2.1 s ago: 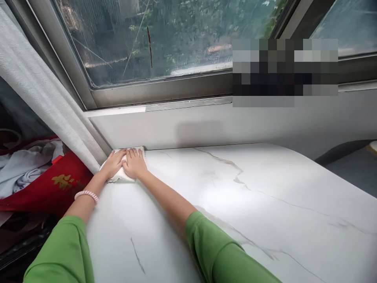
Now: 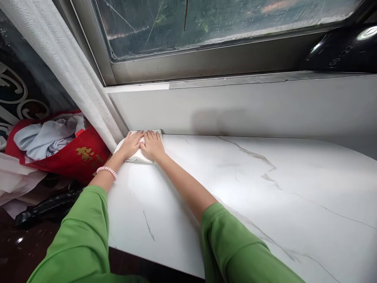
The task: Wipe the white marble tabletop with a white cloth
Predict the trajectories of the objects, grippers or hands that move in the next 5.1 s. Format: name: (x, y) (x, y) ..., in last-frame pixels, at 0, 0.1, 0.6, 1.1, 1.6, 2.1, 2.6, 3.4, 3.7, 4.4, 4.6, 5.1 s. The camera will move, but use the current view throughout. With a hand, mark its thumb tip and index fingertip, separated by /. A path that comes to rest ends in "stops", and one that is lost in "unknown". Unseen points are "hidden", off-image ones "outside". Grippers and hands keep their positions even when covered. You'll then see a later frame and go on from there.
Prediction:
white cleaning cloth: (140, 148) (139, 152) (144, 215) (148, 190) (164, 147) (177, 210) (190, 193) (201, 166) (250, 247) (235, 181) (227, 156) (228, 152)
left hand: (142, 142)/(145, 135) (141, 146)/(144, 138) (143, 204)/(149, 186) (146, 176)/(151, 163) (163, 141)/(166, 134) (177, 198)/(180, 180) (188, 183)/(190, 168) (202, 159)/(202, 148) (248, 231)/(242, 201) (238, 169)/(235, 154) (229, 146)/(229, 136) (230, 144)/(230, 135)
right hand: (142, 143)/(145, 132) (141, 147)/(144, 136) (144, 211)/(147, 184) (148, 177)/(149, 161) (165, 141)/(165, 132) (180, 200)/(176, 178) (193, 186)/(189, 166) (205, 160)/(200, 146) (254, 237)/(236, 199) (238, 171)/(231, 152) (230, 148)/(226, 135) (234, 147)/(229, 133)

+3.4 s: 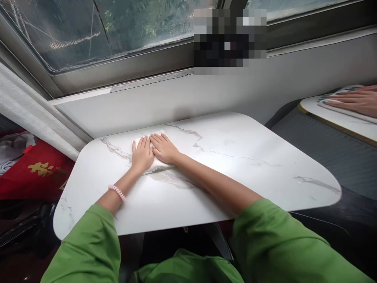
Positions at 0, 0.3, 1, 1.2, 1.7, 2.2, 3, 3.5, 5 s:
white cleaning cloth: (153, 153) (182, 197) (176, 157) (171, 140) (171, 136) (209, 183) (201, 141) (202, 131) (220, 122)
left hand: (150, 147)/(151, 138) (179, 187)/(176, 169) (173, 147)/(172, 137) (169, 132)/(169, 124) (169, 130)/(170, 123) (208, 174)/(203, 156) (201, 132)/(198, 123) (202, 125)/(199, 117) (222, 116)/(219, 112)
right hand: (152, 147)/(149, 137) (182, 189)/(171, 168) (174, 148)/(170, 136) (170, 133)/(167, 124) (172, 132)/(169, 122) (209, 174)/(198, 154) (202, 131)/(194, 123) (204, 125)/(195, 116) (223, 115)/(212, 109)

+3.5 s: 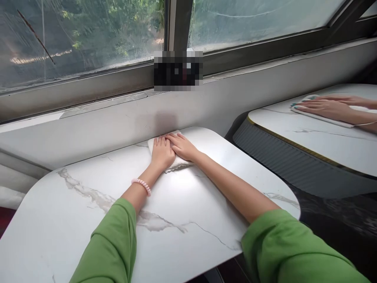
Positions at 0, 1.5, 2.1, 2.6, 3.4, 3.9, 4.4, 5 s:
white cleaning cloth: (173, 153) (188, 141) (198, 141) (254, 185) (220, 157) (198, 139) (221, 188) (222, 215)
left hand: (171, 147)/(167, 138) (188, 136)/(186, 131) (198, 135)/(195, 129) (263, 182)/(247, 160) (224, 152)/(218, 139) (199, 135)/(195, 127) (227, 182)/(218, 163) (225, 210)/(216, 183)
right hand: (173, 146)/(164, 137) (189, 134)/(179, 128) (199, 134)/(189, 129) (259, 177)/(239, 161) (222, 149)/(209, 140) (199, 133)/(190, 127) (228, 179)/(211, 161) (224, 203)/(204, 181)

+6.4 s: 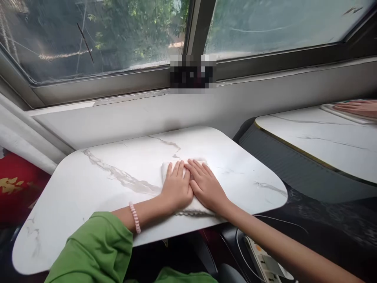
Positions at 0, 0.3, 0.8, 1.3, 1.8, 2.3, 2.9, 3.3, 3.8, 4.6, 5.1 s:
white cleaning cloth: (189, 187) (185, 206) (167, 183) (153, 146) (156, 173) (154, 225) (133, 155) (132, 152) (120, 200) (104, 165) (103, 161)
left hand: (190, 182)/(189, 166) (189, 202)/(187, 182) (164, 173)/(165, 161) (150, 139)/(152, 133) (154, 164)/(154, 154) (151, 213)/(152, 192) (129, 148)/(132, 142) (129, 146)/(132, 140) (116, 191)/(120, 177) (102, 158)/(107, 150) (100, 156)/(104, 149)
right hand: (192, 178)/(184, 164) (190, 197)/(179, 178) (168, 173)/(163, 158) (154, 140)/(152, 133) (157, 165)/(154, 154) (155, 213)/(145, 191) (132, 149)/(130, 142) (132, 146)/(132, 138) (119, 192)/(119, 174) (102, 159)/(105, 149) (100, 156)/(103, 147)

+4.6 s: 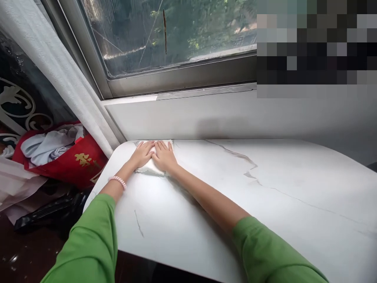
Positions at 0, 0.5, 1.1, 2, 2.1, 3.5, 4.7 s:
white cleaning cloth: (153, 158) (152, 154) (117, 220) (131, 151) (131, 150) (128, 187) (165, 231)
left hand: (153, 151)/(157, 144) (150, 148)/(154, 142) (116, 210)/(123, 191) (133, 144)/(135, 139) (134, 143)/(136, 139) (126, 178)/(130, 167) (163, 223)/(166, 199)
right hand: (153, 152)/(156, 143) (152, 148)/(154, 140) (112, 217)/(119, 191) (131, 146)/(134, 138) (132, 145)/(136, 137) (126, 181)/(129, 165) (166, 226)/(160, 198)

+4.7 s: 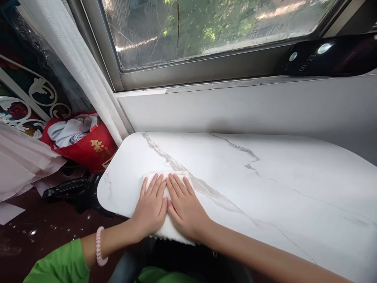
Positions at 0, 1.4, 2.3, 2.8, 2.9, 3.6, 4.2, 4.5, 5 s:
white cleaning cloth: (167, 205) (197, 166) (224, 174) (232, 143) (232, 143) (295, 231) (281, 180) (276, 151) (285, 152)
left hand: (165, 198)/(169, 180) (196, 158)/(198, 148) (225, 164)/(226, 153) (231, 135)/(233, 129) (232, 136)/(233, 130) (304, 222)/(289, 194) (286, 169)/(278, 154) (279, 142)/(275, 134) (288, 144)/(282, 133)
right hand: (168, 201)/(164, 180) (200, 160)/(197, 148) (227, 166)/(223, 152) (234, 137)/(230, 128) (234, 138)/(230, 129) (299, 221)/(285, 191) (286, 170)/(274, 153) (281, 144)/(273, 133) (290, 145)/(281, 134)

